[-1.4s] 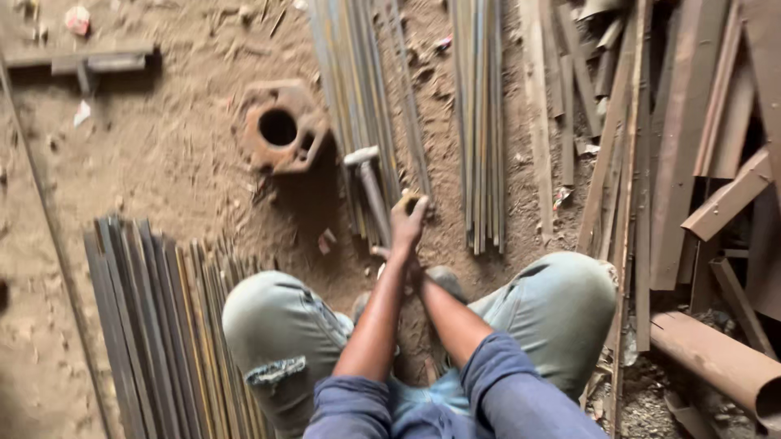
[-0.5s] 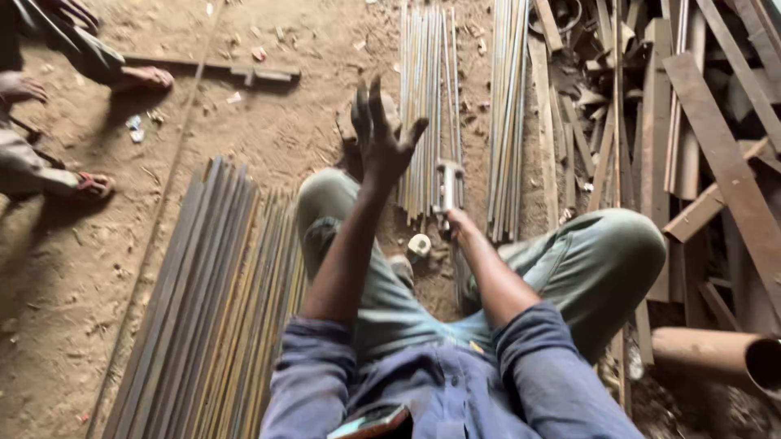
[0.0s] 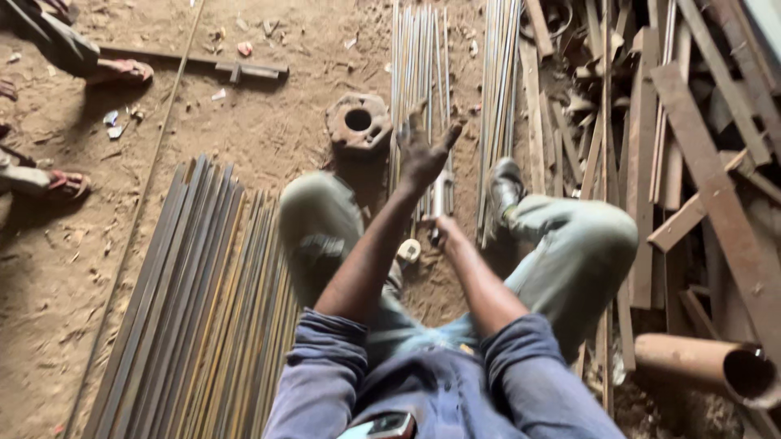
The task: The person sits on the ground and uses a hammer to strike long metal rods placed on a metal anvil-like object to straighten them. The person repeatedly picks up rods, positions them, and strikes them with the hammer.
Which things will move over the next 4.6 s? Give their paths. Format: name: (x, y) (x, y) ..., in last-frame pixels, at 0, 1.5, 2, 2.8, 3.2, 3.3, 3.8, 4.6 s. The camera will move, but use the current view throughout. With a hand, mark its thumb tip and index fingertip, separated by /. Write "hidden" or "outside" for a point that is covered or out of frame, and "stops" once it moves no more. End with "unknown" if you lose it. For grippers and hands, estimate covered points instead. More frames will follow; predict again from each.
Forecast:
long thin square metal rod: (448, 98) (446, 79) (446, 58) (362, 47) (351, 89) (341, 96) (337, 82) outside
left hand: (460, 129)/(421, 102) (451, 184)/(439, 185) (451, 172)/(443, 178) (301, 123)/(297, 123) (294, 181)/(295, 184) (308, 183)/(306, 184) (333, 156)/(336, 159) outside
right hand: (424, 215)/(422, 218) (391, 218)/(398, 219) (390, 222)/(399, 222) (424, 205)/(427, 210) (427, 212)/(443, 202) (424, 215)/(444, 202) (427, 210)/(442, 209) (432, 204)/(433, 214)

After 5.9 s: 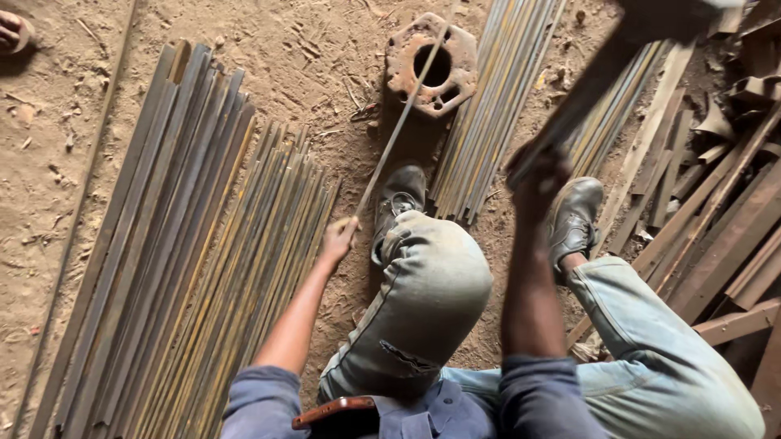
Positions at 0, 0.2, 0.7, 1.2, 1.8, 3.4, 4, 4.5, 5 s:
metal-handled hammer: (592, 83) (588, 56) (459, 125) (461, 115) (464, 109) (502, 221) (502, 221) (502, 221) (498, 201)
long thin square metal rod: (403, 119) (412, 108) (417, 98) (547, 69) (579, 57) (549, 105) (512, 142) (485, 168) (574, 82)
left hand: (358, 218)/(361, 228) (353, 235)/(355, 244) (360, 224)/(361, 238) (532, 134)/(564, 133) (564, 98)/(596, 126) (521, 107)/(555, 117) (426, 166)/(448, 172) (487, 145)/(499, 160) (573, 130)/(588, 149)
right hand: (546, 148)/(518, 144) (525, 115)/(508, 110) (472, 163)/(471, 179) (464, 185)/(474, 177) (466, 184)/(476, 170) outside outside/(400, 438) (495, 428)/(436, 363) (475, 197)/(501, 188)

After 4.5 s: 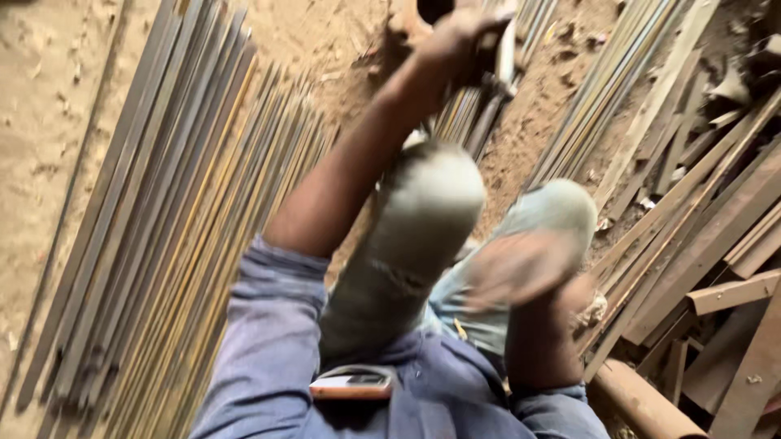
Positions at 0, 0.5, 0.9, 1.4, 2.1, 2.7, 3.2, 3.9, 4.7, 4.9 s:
metal-handled hammer: (487, 118) (500, 116) (507, 115) (513, 114) outside (504, 65) (505, 21) (489, 58) (498, 40) (488, 84)
long thin square metal rod: (506, 43) outside outside outside (436, 51) (456, 10) outside outside outside outside
left hand: (514, 8)/(524, 35) outside/(633, 12) outside (436, 69)/(435, 81) (357, 185)/(357, 187) (412, 108)/(411, 93) outside outside/(661, 29) outside/(654, 21) (503, 26)/(510, 54)
right hand: (474, 312)/(422, 247) (489, 127)/(519, 121) (480, 127)/(494, 130) (521, 122)/(491, 129) (560, 17)/(556, 11) (514, 87)/(499, 100) (509, 85)/(491, 87) (499, 109)/(477, 115) (500, 98)/(472, 116) (498, 102)/(470, 124)

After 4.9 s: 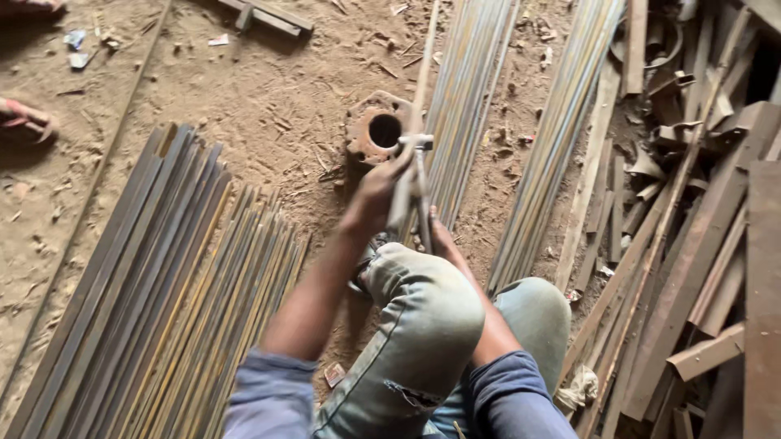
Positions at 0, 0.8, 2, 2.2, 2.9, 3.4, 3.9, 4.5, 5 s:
metal-handled hammer: (422, 189) (474, 122) (416, 172) (416, 176) (406, 183) (405, 180) (416, 182) (422, 196) (409, 140)
long thin square metal rod: (419, 104) (407, 105) (387, 128) (382, 131) (392, 81) (405, 35) (410, 33) (448, 66) (468, 40)
left hand: (406, 154)/(418, 171) (356, 214)/(360, 230) (336, 248)/(335, 250) (330, 241)/(325, 244) (337, 191)/(336, 195) (345, 144)/(344, 152) (342, 132)/(346, 142) (430, 125)/(441, 143) (456, 119)/(482, 118)
right hand: (433, 202)/(415, 224) (463, 180)/(451, 188) (419, 210)/(428, 189) (419, 202)/(425, 184) (406, 226)/(418, 219) (399, 221)/(407, 224) (409, 220)/(415, 226) (411, 217)/(416, 217) (412, 216)/(416, 224)

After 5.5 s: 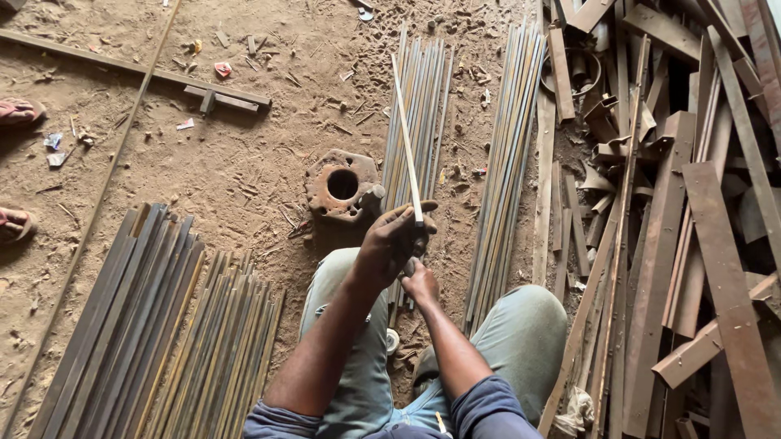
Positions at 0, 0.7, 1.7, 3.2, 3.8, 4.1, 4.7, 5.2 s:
metal-handled hammer: (376, 205) (376, 211) (381, 235) (410, 257) (412, 242) (423, 206) (393, 205) (384, 206)
long thin square metal rod: (405, 134) (401, 135) (389, 116) (373, 185) (349, 236) (336, 235) (337, 254) (366, 250)
left hand: (409, 210)/(431, 204) (407, 203)/(430, 199) (403, 140)/(436, 165) (377, 213)/(387, 196) (347, 231)/(356, 238) (320, 303)/(325, 315) (317, 352)/(321, 364) (352, 229)/(371, 230)
right hand: (404, 278)/(411, 257) (403, 276)/(412, 263) (404, 277)/(403, 272) (409, 282)/(418, 268) (423, 281)/(421, 280) (430, 254)/(427, 260) (403, 237)/(402, 243) (416, 274)/(415, 269)

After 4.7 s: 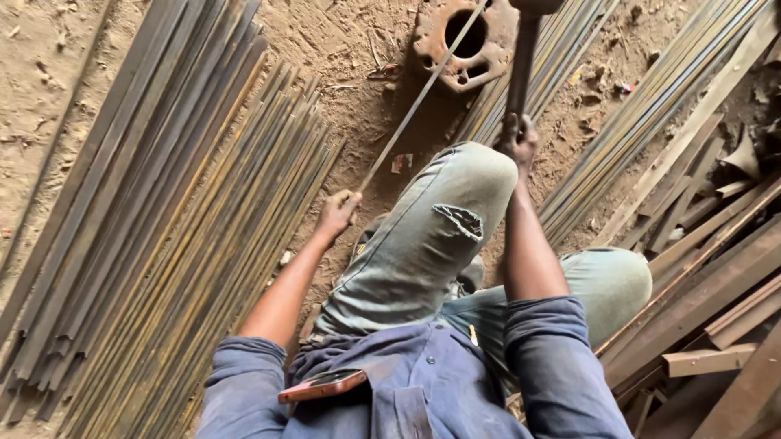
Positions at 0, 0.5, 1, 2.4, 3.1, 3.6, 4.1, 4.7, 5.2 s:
metal-handled hammer: (521, 67) (503, 64) (488, 62) (640, 78) (495, 112) (485, 74) (535, 70) (628, 62) (508, 85)
long thin square metal rod: (421, 98) (486, 114) (568, 109) (425, 110) (433, 109) (598, 108) (516, 103) (423, 93) (411, 89)
left hand: (359, 191)/(358, 203) (485, 79)/(503, 90) (542, 43)/(575, 58) (380, 174)/(383, 191) (430, 130)/(429, 141) (577, 73)/(615, 67) (510, 56)/(534, 71) (336, 203)/(335, 205) (331, 190)/(331, 192)
right hand: (510, 115)/(502, 121) (492, 161)/(492, 154) (488, 166)/(484, 166) (590, 125)/(571, 115) (499, 161)/(499, 157) (497, 159)/(491, 158) (493, 160)/(487, 158) (585, 114)/(562, 107) (510, 124)/(503, 140)

